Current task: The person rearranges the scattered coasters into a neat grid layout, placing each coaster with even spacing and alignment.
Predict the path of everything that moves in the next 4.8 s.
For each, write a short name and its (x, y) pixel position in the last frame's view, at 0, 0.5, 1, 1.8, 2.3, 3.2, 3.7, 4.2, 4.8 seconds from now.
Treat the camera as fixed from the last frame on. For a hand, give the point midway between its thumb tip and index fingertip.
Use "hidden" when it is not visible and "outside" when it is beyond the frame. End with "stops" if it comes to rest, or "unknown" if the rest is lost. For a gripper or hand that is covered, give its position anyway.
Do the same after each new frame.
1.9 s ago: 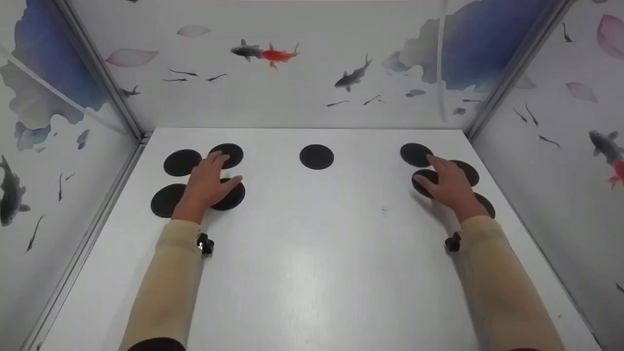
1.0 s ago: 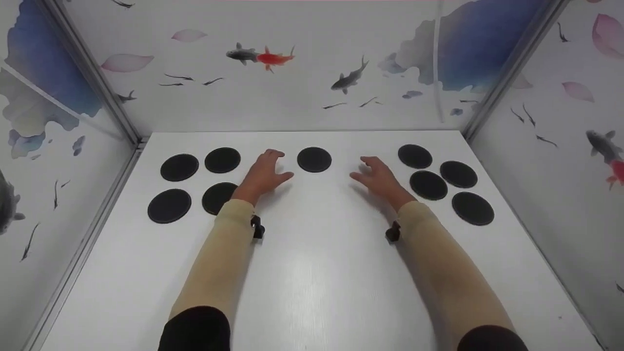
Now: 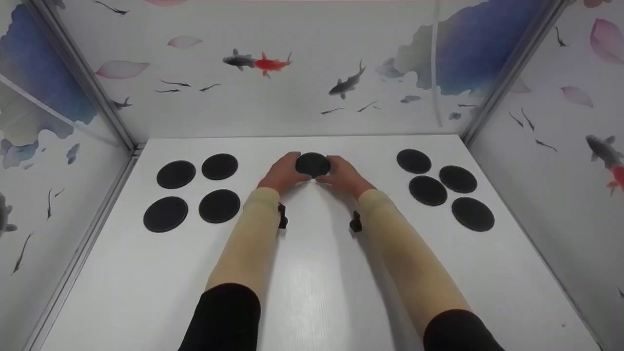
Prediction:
round black coaster: (312, 165) (313, 165) (313, 165) (314, 166) (312, 161) (296, 164) (285, 167) (279, 170) (281, 178)
left hand: (309, 167) (312, 168) (313, 168) (314, 170) (311, 165) (294, 168) (283, 171) (278, 173) (280, 182)
right hand: (326, 170) (324, 168) (321, 168) (324, 167) (324, 164) (310, 167) (298, 170) unknown

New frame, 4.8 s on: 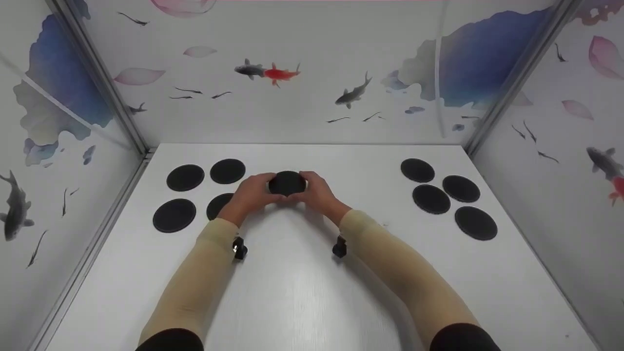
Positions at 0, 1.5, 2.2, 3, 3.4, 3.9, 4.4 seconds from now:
left hand: (286, 187) (287, 198) (288, 198) (310, 192) (342, 189) (384, 192) (411, 190)
right hand: (300, 186) (296, 199) (298, 197) (326, 193) (365, 190) (414, 189) (436, 192)

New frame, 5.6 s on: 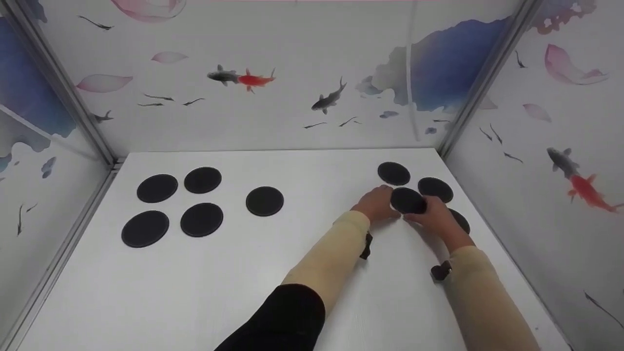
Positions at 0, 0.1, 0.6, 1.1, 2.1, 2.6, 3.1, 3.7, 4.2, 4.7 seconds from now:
round black coaster: (409, 201) (408, 202) (408, 201) (408, 201) (387, 192) (367, 187) (346, 184) (324, 186) (313, 189) (304, 191)
left hand: (400, 205) (401, 205) (404, 204) (406, 205) (384, 196) (363, 189) (342, 186) (320, 189) (309, 192) (300, 194)
right hand: (412, 210) (413, 209) (413, 208) (413, 208) (397, 197) (378, 191) (357, 189) (335, 189) (325, 193) (315, 195)

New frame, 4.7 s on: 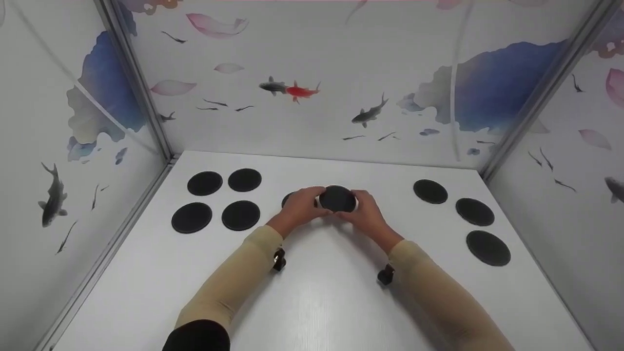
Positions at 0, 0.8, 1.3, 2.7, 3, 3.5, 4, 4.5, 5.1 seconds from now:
left hand: (333, 201) (331, 204) (332, 210) (332, 212) (332, 212) (338, 206) (373, 210) (415, 218) (463, 231)
right hand: (348, 204) (345, 205) (344, 209) (343, 212) (345, 212) (358, 209) (398, 213) (441, 222) (479, 238)

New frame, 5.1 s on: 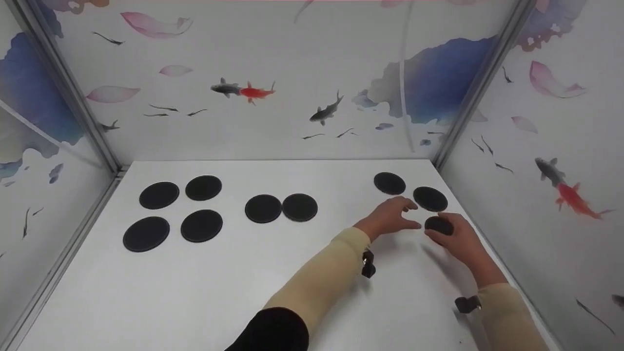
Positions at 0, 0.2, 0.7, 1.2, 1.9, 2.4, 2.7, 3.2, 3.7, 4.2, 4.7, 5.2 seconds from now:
round black coaster: (444, 230) (444, 230) (444, 231) (443, 231) (444, 231) (445, 231) (442, 230) (425, 220) (405, 213) (379, 207) (360, 203) (348, 202)
left hand: (421, 218) (428, 224) (436, 233) (437, 233) (443, 231) (441, 234) (439, 234) (422, 225) (400, 218) (376, 212) (357, 207) (346, 206)
right hand: (435, 223) (445, 226) (445, 234) (447, 238) (448, 239) (449, 238) (449, 235) (433, 224) (413, 217) (389, 210) (370, 206) (358, 205)

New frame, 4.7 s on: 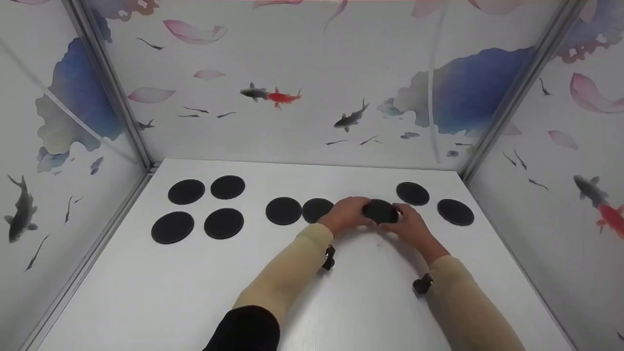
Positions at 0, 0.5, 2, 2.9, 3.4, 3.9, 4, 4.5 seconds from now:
round black coaster: (380, 212) (368, 210) (353, 211) stops
left hand: (377, 216) (366, 214) (352, 216) (356, 217) (353, 217) (337, 215) (331, 214) (297, 211)
right hand: (391, 215) (379, 214) (363, 214) (363, 217) (364, 217) (391, 209) (400, 207) (440, 204)

